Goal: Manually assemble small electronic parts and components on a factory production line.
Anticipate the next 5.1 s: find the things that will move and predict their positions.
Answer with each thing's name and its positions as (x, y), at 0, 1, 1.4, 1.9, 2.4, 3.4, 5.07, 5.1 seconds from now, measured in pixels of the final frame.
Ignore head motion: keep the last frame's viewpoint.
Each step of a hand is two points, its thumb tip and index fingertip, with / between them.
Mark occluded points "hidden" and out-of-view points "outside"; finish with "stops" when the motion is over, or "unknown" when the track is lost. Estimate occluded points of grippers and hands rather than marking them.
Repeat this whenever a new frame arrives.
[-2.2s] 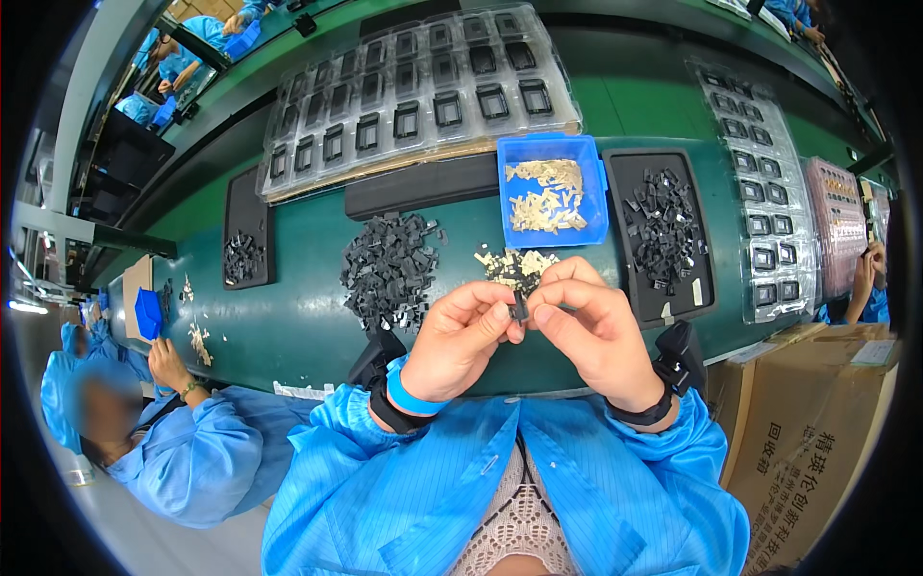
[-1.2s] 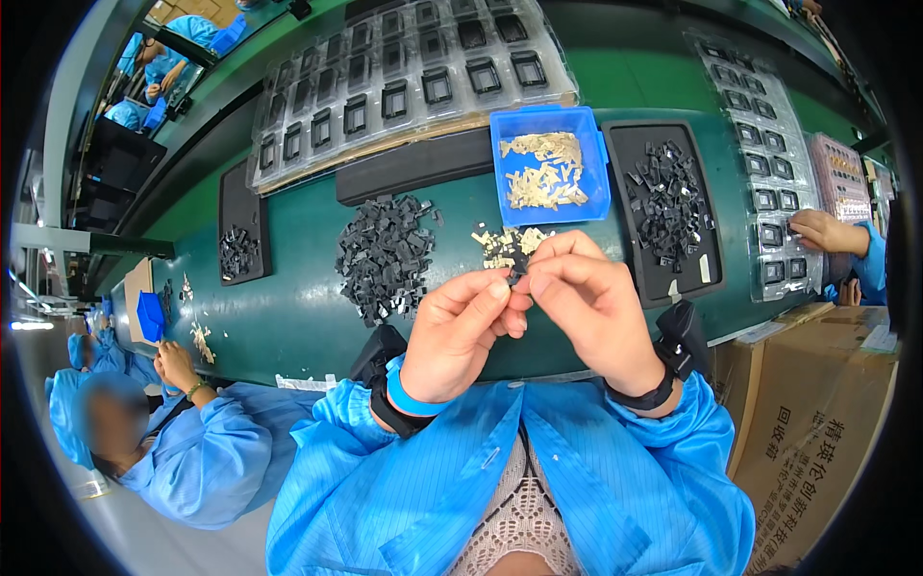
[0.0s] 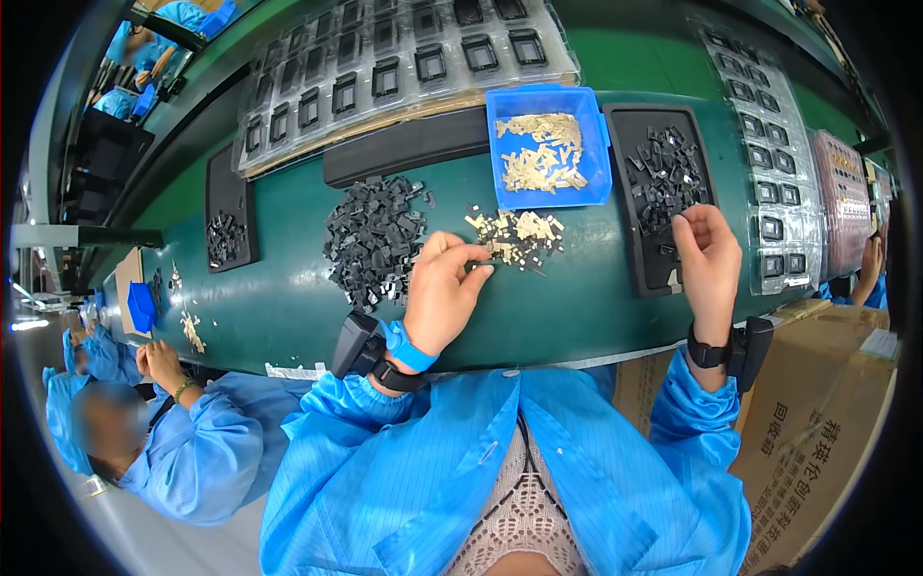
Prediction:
small adhesive strip: hidden hidden (508, 247) (522, 268) (526, 295) (516, 273) (588, 209) (588, 209)
left hand: (490, 270)/(486, 256) (474, 220)/(468, 218) (491, 245)/(487, 241) (514, 280)/(516, 275) (513, 306)/(518, 297) (493, 272)/(505, 286) (516, 219)/(512, 215) (517, 202)/(514, 198)
right hand: (674, 219)/(677, 219) (581, 254)/(586, 252) (531, 246)/(524, 255) (533, 267)/(535, 269) (538, 299)/(541, 288) (540, 244)/(540, 229) (579, 226)/(589, 220) (582, 224)/(592, 218)

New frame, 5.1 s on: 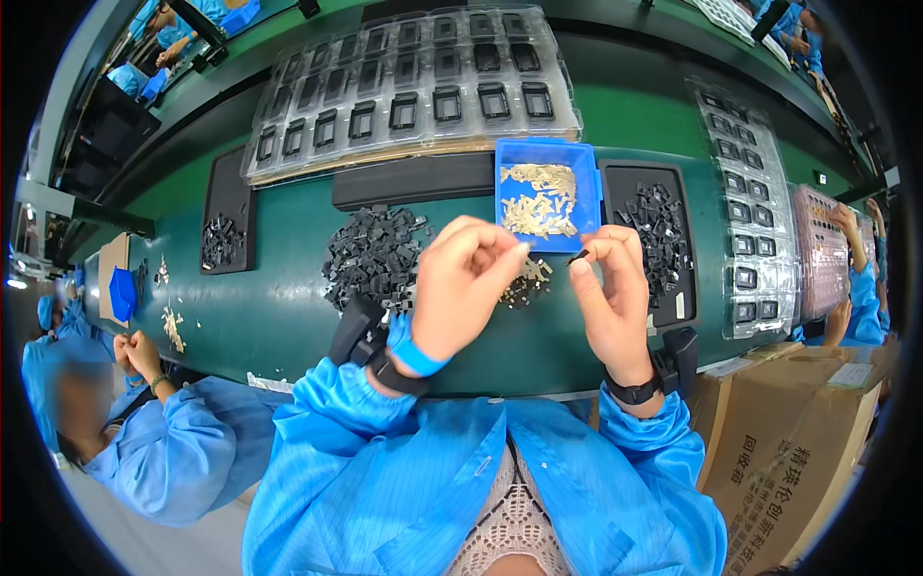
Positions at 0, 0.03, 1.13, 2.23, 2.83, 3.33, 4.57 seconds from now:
small adhesive strip: (580, 255) (580, 255) (582, 255) hidden hidden (521, 303) (499, 320)
small black plastic housing: hidden hidden (419, 275) (457, 287) (489, 300) (492, 309) (490, 323)
left hand: (515, 259)/(512, 255) (516, 244)/(514, 240) (413, 283)/(409, 274) (445, 303)/(438, 291) (467, 297)/(478, 290) (478, 317)/(485, 299) (477, 328)/(483, 311)
right hand: (571, 270)/(580, 265) (573, 268)/(582, 263) (576, 278)/(583, 264) (480, 294)/(506, 254) (497, 315)/(512, 267) (515, 316)/(527, 300) (511, 327)/(525, 322)

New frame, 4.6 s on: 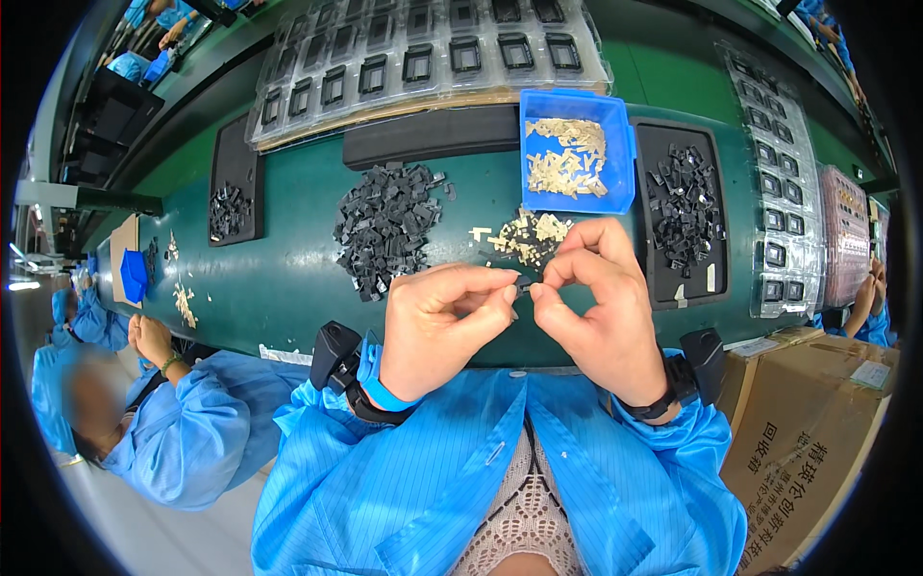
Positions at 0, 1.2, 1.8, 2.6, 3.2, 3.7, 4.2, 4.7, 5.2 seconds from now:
small black plastic housing: (516, 291) (522, 290) (529, 271) (532, 283) (529, 258) (533, 274) (533, 277) hidden hidden
left hand: (502, 296)/(509, 277) (510, 299)/(515, 283) (509, 286)/(515, 266) (505, 285)/(522, 267) (504, 283)/(524, 262) (513, 286)/(523, 262) (518, 293)/(516, 249) (476, 261)/(477, 243) (473, 238)/(473, 228)
right hand: (540, 296)/(555, 290) (539, 293)/(555, 287) (550, 275)/(561, 258) (548, 292)/(538, 298) (532, 276)/(537, 270) (546, 267)/(538, 276) (538, 274)/(543, 283) (697, 233)/(700, 236) (650, 228)/(659, 214)

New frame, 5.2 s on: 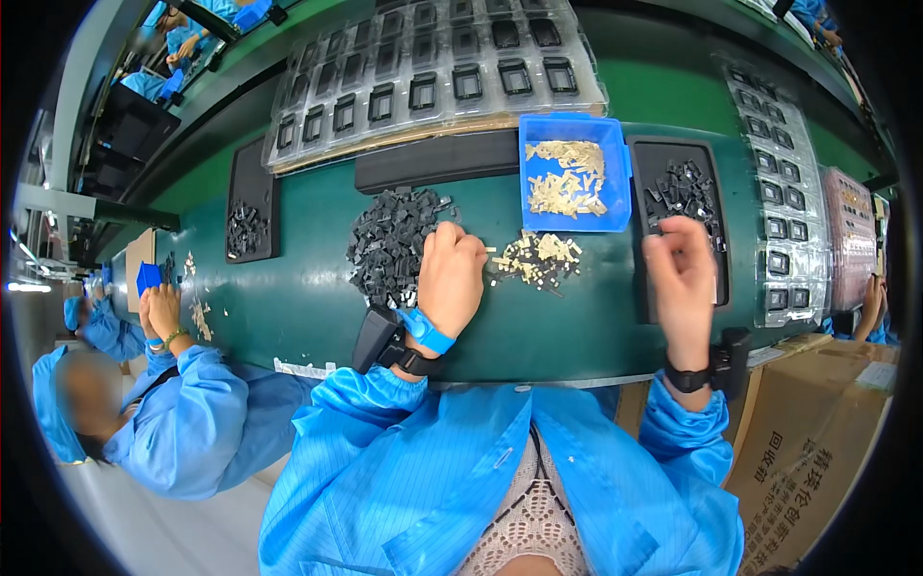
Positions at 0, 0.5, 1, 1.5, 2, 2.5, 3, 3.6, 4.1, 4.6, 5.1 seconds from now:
small adhesive strip: hidden hidden hidden hidden (518, 273) (519, 266) (523, 275) (527, 286) (528, 291) (542, 314) (560, 317)
left hand: (479, 257)/(479, 248) (470, 257)/(470, 248) (469, 257)/(470, 249) (495, 261)/(491, 255) (512, 285)/(509, 269) (516, 279)/(523, 276) (517, 310)/(517, 303) (514, 295)/(514, 296) (511, 286)/(519, 304) (526, 304)/(528, 328) (544, 320)/(540, 302)
right hand: (646, 243)/(656, 228) (490, 266)/(490, 255) (488, 259)/(491, 253) (509, 264)/(511, 260) (531, 267)/(529, 280) (532, 263)/(533, 276) (533, 307)/(536, 296) (585, 202)/(588, 199) (554, 267)/(552, 249) (543, 309)/(545, 293) (544, 311)/(555, 302)

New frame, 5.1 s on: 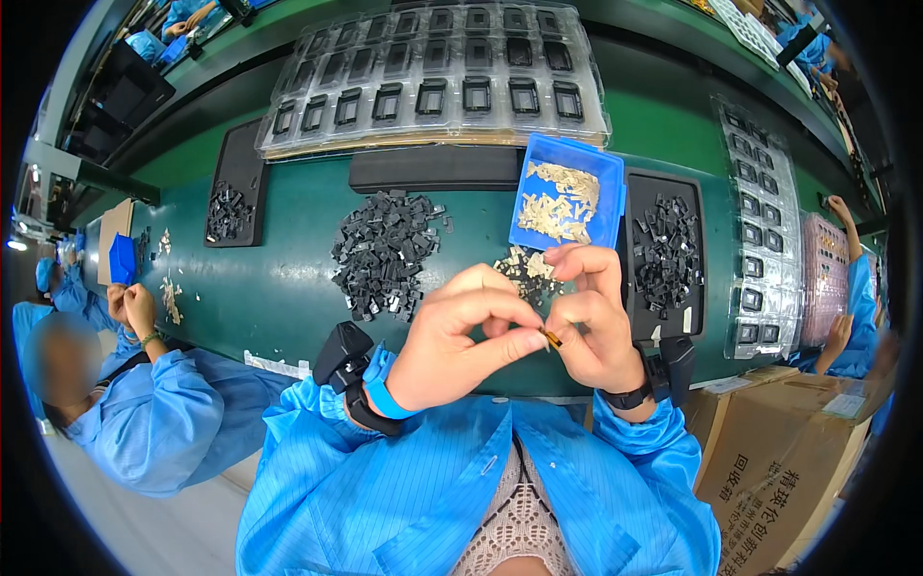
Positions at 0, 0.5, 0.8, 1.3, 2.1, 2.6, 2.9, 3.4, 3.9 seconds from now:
small adhesive strip: (551, 338) (551, 341) (556, 333) (610, 255) (593, 273) (546, 294) (569, 270) (563, 275) (536, 307)
small black plastic housing: hidden hidden hidden hidden (448, 311) (516, 296) (532, 298) (531, 303) (524, 299)
left hand: (535, 340)/(533, 322) (535, 348)/(528, 332) (537, 337)/(529, 324) (530, 217)/(533, 200) (440, 321)/(437, 308) (510, 303)/(515, 290) (519, 309)/(535, 282) (509, 312)/(523, 294) (511, 310)/(521, 289)
right hand: (535, 331)/(547, 324) (532, 330)/(544, 328) (546, 317)/(558, 317) (599, 267)/(609, 272) (582, 286)/(591, 288) (524, 314)/(539, 299) (532, 308)/(567, 277) (535, 318)/(563, 279) (546, 314)/(557, 312)

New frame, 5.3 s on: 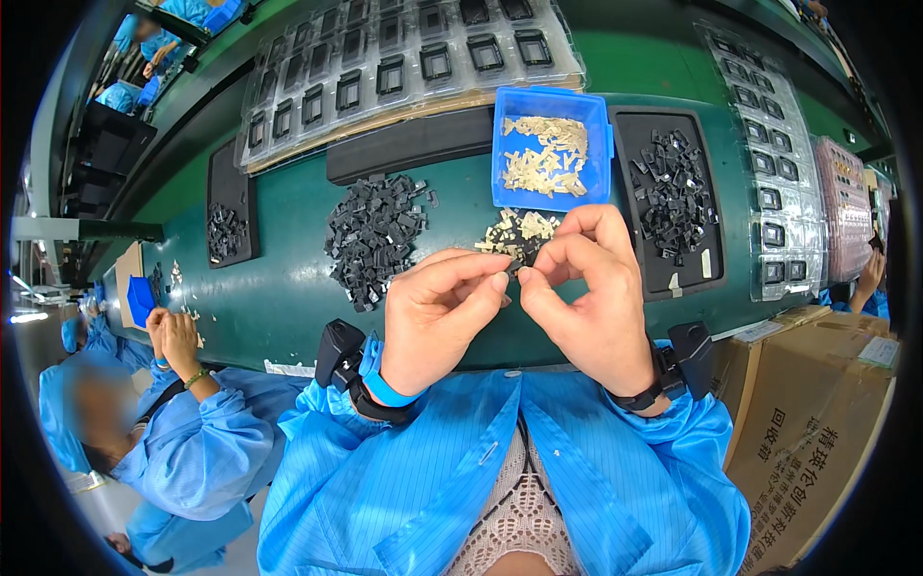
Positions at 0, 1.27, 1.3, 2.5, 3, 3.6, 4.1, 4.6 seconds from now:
small black plastic housing: (515, 266) (518, 263) (518, 262) (514, 271) (520, 271) (527, 285) hidden hidden
left hand: (499, 282)/(504, 261) (494, 276)/(505, 255) (496, 276)/(507, 255) (498, 294)/(512, 265) (500, 288)/(512, 256) (506, 300)/(484, 235) (505, 291)/(500, 252) (516, 285)/(513, 267)
right hand: (528, 278)/(545, 272) (534, 271)/(539, 258) (532, 272)/(536, 259) (524, 275)/(520, 273) (532, 271)/(525, 272) (529, 267)/(524, 271) (634, 213)/(632, 210) (562, 250)/(572, 242)

